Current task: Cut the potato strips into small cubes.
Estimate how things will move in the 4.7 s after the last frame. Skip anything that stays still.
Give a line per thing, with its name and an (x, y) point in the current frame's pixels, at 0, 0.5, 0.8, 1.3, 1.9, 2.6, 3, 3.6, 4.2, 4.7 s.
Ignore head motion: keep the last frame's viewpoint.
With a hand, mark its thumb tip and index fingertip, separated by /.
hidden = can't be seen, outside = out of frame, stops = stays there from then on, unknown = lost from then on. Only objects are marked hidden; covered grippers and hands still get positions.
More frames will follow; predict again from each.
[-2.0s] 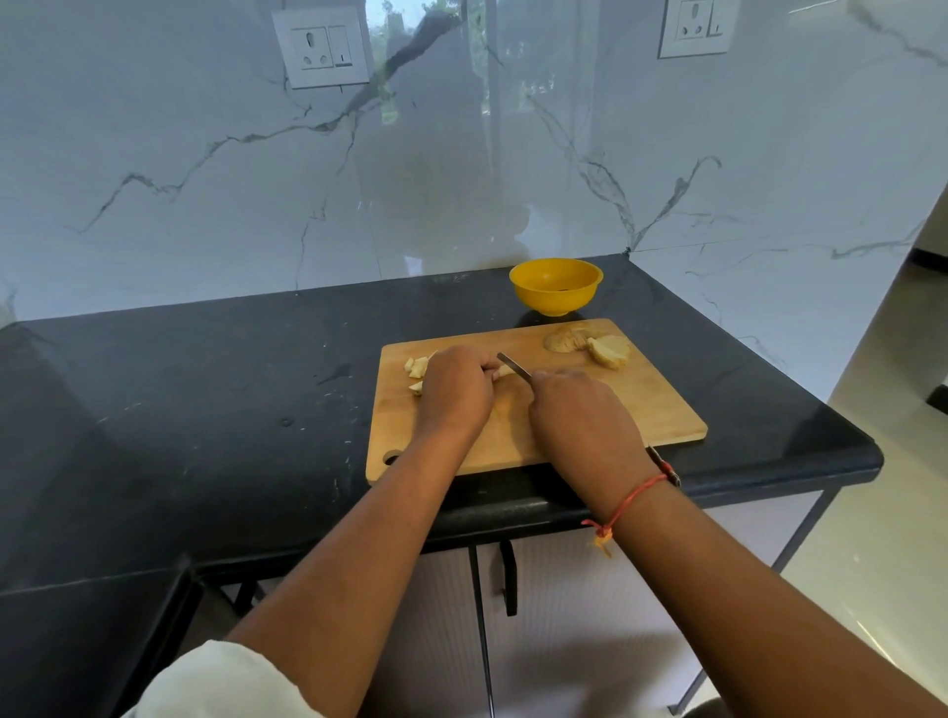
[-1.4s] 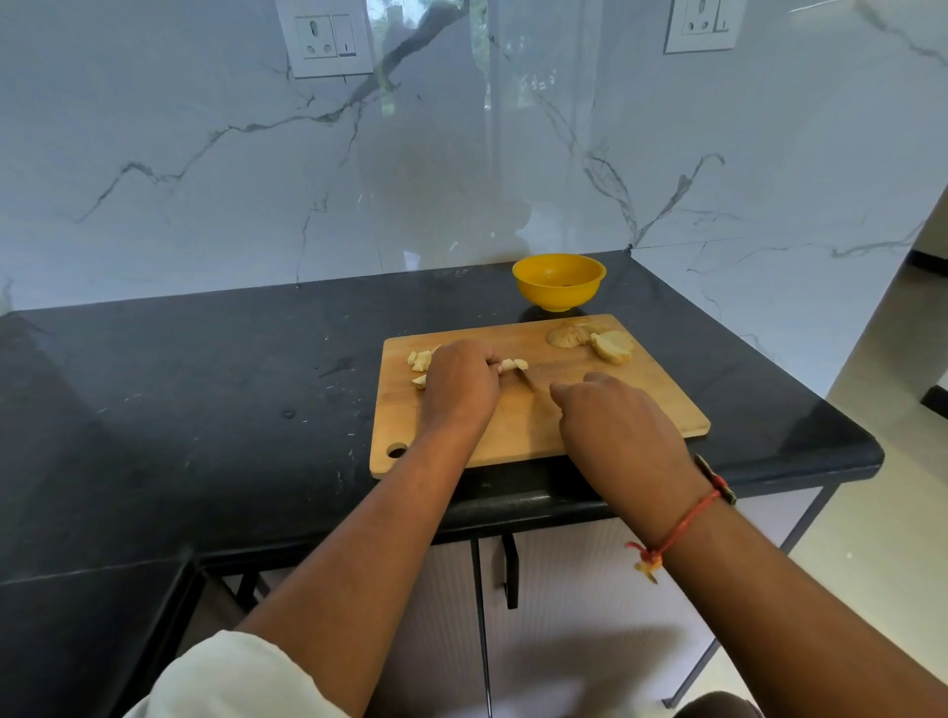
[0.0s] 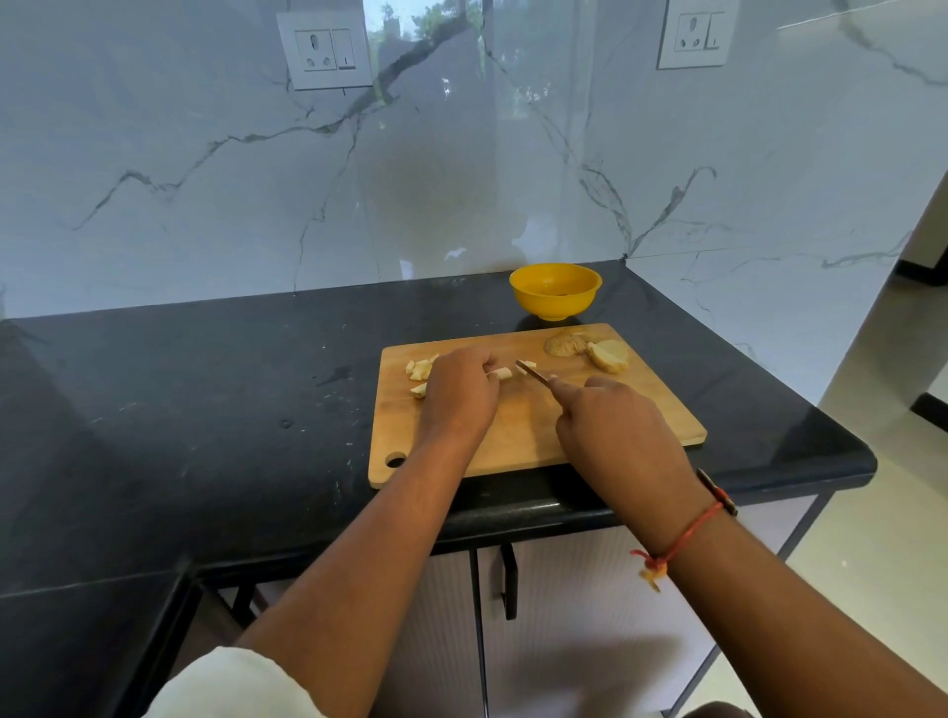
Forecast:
small knife with yellow handle: (538, 376) (513, 374) (522, 385) (519, 375) (518, 387) (508, 378) (504, 378) (535, 340) (554, 342) (545, 347)
left hand: (492, 368)/(497, 358) (492, 369)/(496, 361) (495, 369)/(495, 362) (487, 367)/(493, 359) (489, 366)/(495, 361) (483, 364)/(484, 357) (485, 368)/(487, 361) (489, 366)/(486, 345) (517, 371)/(540, 363) (451, 348)/(463, 352)
right hand: (563, 396)/(541, 355) (533, 392)/(517, 372) (545, 413)/(525, 375) (541, 387)/(524, 366) (536, 409)/(520, 388) (529, 389)/(509, 372) (517, 391)/(501, 372) (553, 358)/(542, 344) (568, 359)/(564, 350) (558, 361)/(555, 353)

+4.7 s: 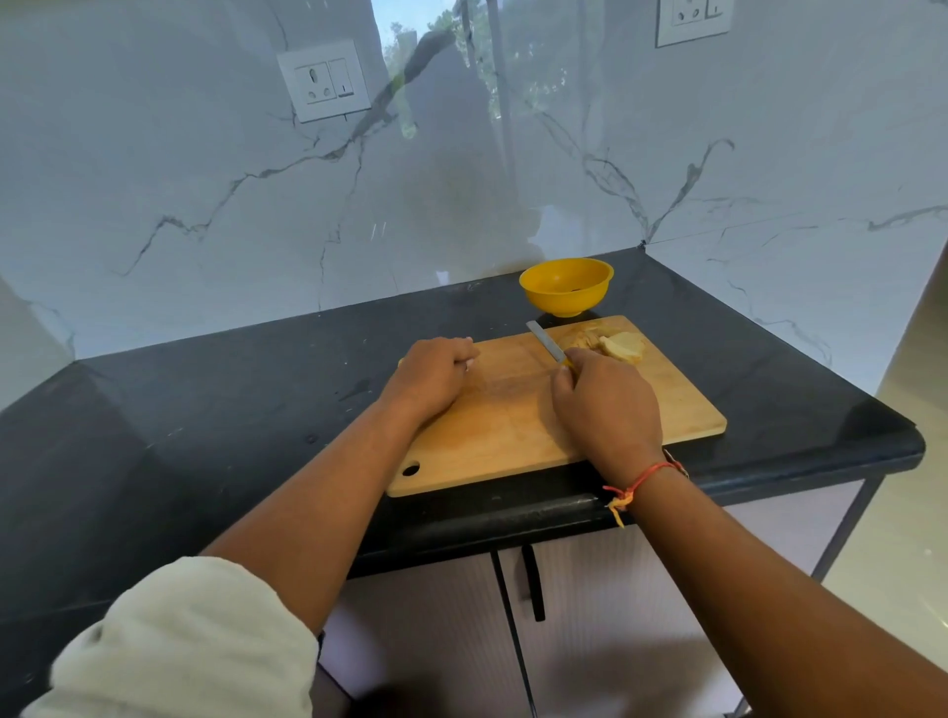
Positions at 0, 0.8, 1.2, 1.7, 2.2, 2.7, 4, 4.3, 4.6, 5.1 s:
small knife with yellow handle: (551, 346) (541, 351) (531, 358) (527, 370) (532, 382) (540, 372) (520, 372) (510, 378) (512, 383) (517, 372)
left hand: (461, 355)/(474, 357) (499, 375)/(495, 378) (510, 369)/(515, 367) (507, 369)/(511, 366) (507, 368)/(506, 370) (505, 369)/(503, 370) (497, 375)/(500, 381) (493, 372)/(500, 378) (496, 372)/(501, 382) (490, 375)/(491, 379)
right hand: (565, 359)/(563, 351) (554, 366)/(552, 371) (542, 370)/(542, 379) (545, 376)/(543, 388) (556, 396)/(550, 401) (561, 383)/(549, 371) (541, 383)/(527, 372) (525, 381)/(520, 393) (531, 393)/(524, 402) (539, 384)/(524, 366)

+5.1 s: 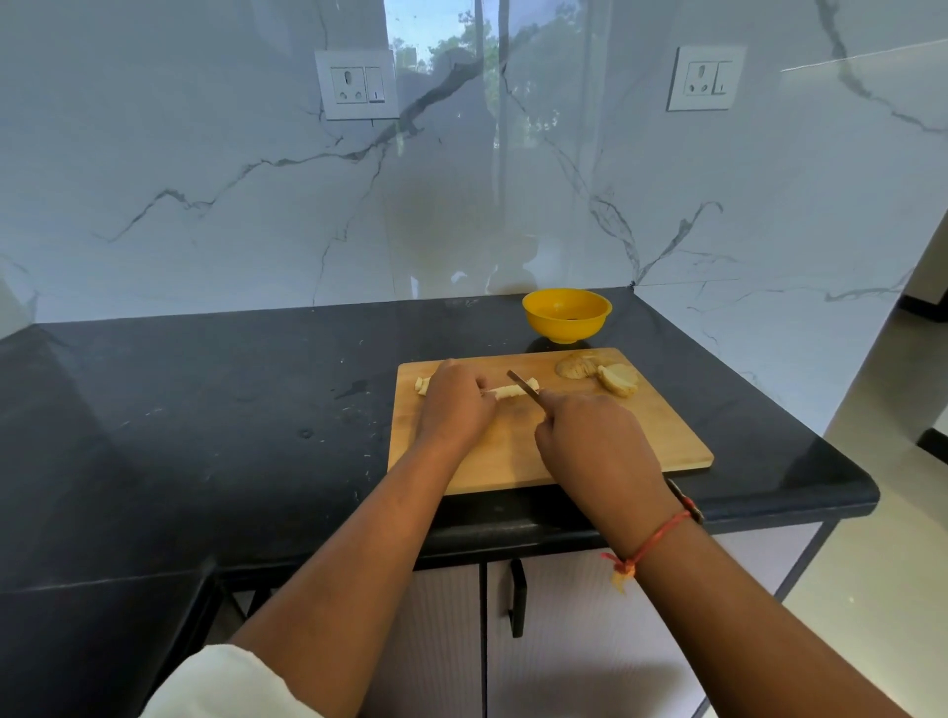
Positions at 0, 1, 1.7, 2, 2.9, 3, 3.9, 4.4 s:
small knife with yellow handle: (527, 389) (518, 408) (564, 363) (561, 363) (637, 353) (646, 362) (650, 357) (566, 365)
left hand: (493, 389)/(493, 393) (492, 389)/(493, 392) (526, 396)/(541, 374) (526, 389)/(543, 384) (570, 378)/(580, 362) (600, 384)/(614, 366) (604, 360)/(612, 365) (530, 385)/(529, 377)
right hand: (549, 403)/(533, 385) (549, 430)/(529, 418) (574, 384)/(574, 359) (572, 386)/(570, 367) (623, 387)/(630, 369) (631, 390)/(627, 383) (636, 384)/(641, 365) (582, 388)/(575, 373)

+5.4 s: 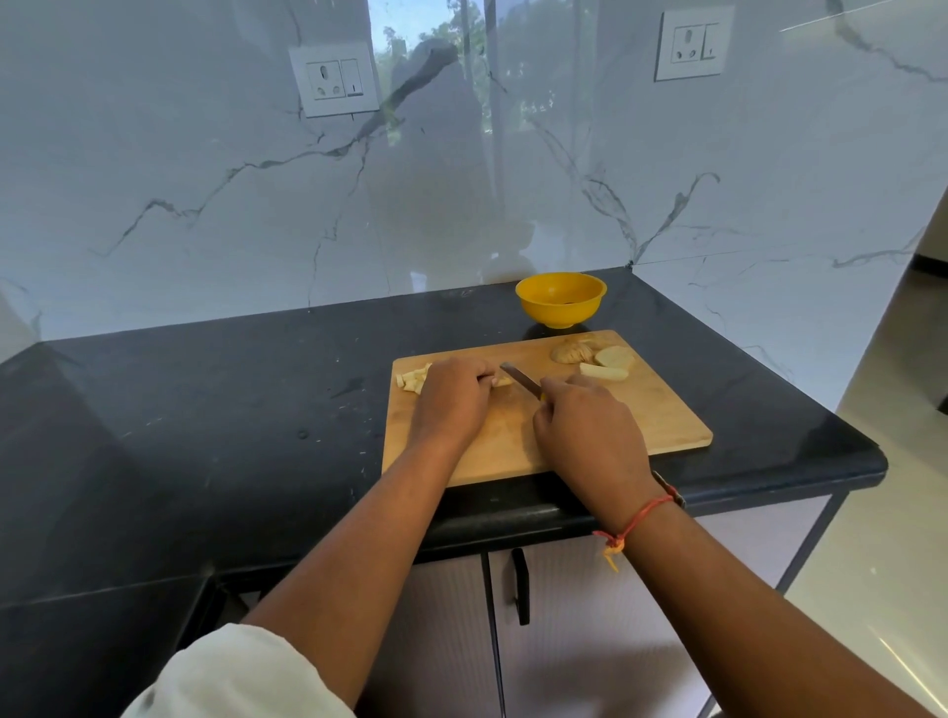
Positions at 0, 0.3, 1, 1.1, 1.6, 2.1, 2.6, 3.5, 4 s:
small knife with yellow handle: (526, 382) (522, 383) (506, 384) (510, 389) (529, 382) (507, 385) (503, 391) stops
left hand: (490, 371)/(503, 376) (494, 374)/(502, 376) (495, 376)/(499, 379) (497, 376)/(500, 379) (491, 377)/(495, 373) (487, 377)/(495, 381) (487, 378)/(492, 380) (484, 376)/(465, 358) (481, 378)/(466, 360)
right hand: (541, 391)/(536, 385) (534, 391)/(530, 388) (518, 398)/(511, 394) (525, 406)/(518, 400) (549, 398)/(536, 377) (523, 393)/(513, 385) (515, 400)/(507, 395) (513, 402)/(503, 383) (518, 419)/(505, 394)

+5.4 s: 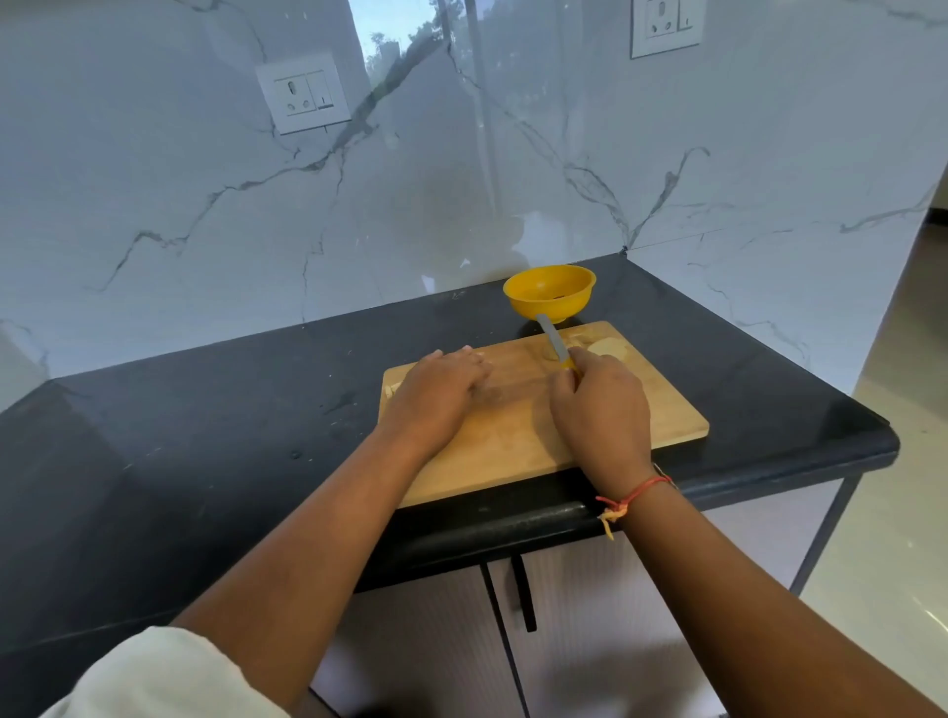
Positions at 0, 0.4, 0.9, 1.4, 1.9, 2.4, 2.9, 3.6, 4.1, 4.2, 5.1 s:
small knife with yellow handle: (557, 343) (621, 328) (611, 326) (553, 345) (532, 361) (532, 363) (533, 362) (524, 371) (527, 368) (528, 368) (516, 382)
pale potato strip: hidden (587, 366) (587, 373) (501, 382) (505, 380) (506, 377) (508, 381) (503, 380) stops
left hand: (475, 376)/(491, 369) (589, 369)/(597, 353) (583, 374)/(583, 379) (495, 382)/(494, 381) (507, 379)/(512, 374) (512, 381)/(511, 380) (512, 380)/(511, 377) (493, 374)/(517, 379) (503, 379)/(508, 380) (508, 382)/(512, 383) (495, 379)/(497, 364)
right hand: (568, 366)/(563, 358) (620, 354)/(607, 347) (618, 353)/(601, 356) (572, 370)/(561, 376) (545, 380)/(544, 383) (544, 379)/(542, 374) (545, 376)/(544, 362) (534, 381)/(535, 380) (541, 382)/(539, 380) (541, 383)/(539, 380) (528, 391)/(529, 384)

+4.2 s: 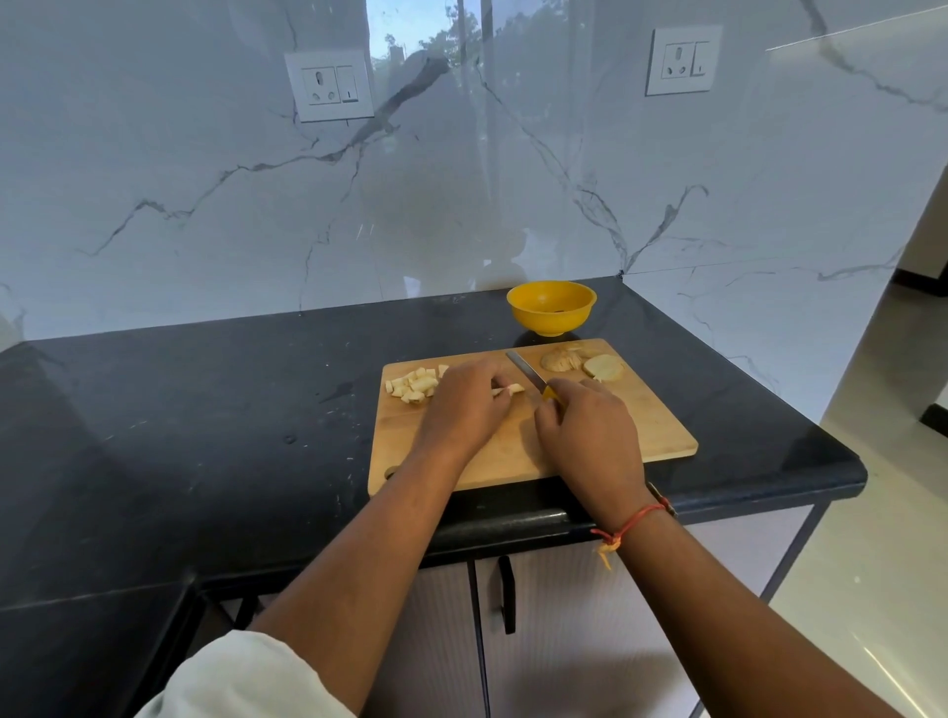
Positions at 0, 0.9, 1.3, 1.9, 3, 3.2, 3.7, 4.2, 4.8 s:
small knife with yellow handle: (532, 375) (519, 387) (514, 387) (535, 384) (527, 384) (514, 390) (509, 396) (509, 388) (498, 392)
pale potato strip: (508, 389) (502, 387) (502, 387) (503, 386) (499, 387) (499, 388) (495, 390) stops
left hand: (509, 387)/(513, 388) (496, 383)/(499, 369) (499, 386)/(498, 371) (500, 385)/(496, 373) (495, 386)/(494, 383) (495, 386)/(500, 382) (495, 384)/(497, 385) (492, 383)/(493, 385) (485, 386)/(492, 385)
right hand: (543, 390)/(540, 387) (531, 397)/(530, 390) (526, 401)/(523, 402) (552, 405)/(542, 378) (550, 413)/(537, 370) (534, 408)/(522, 383) (524, 412)/(513, 401) (530, 410)/(516, 381) (508, 401)/(500, 399)

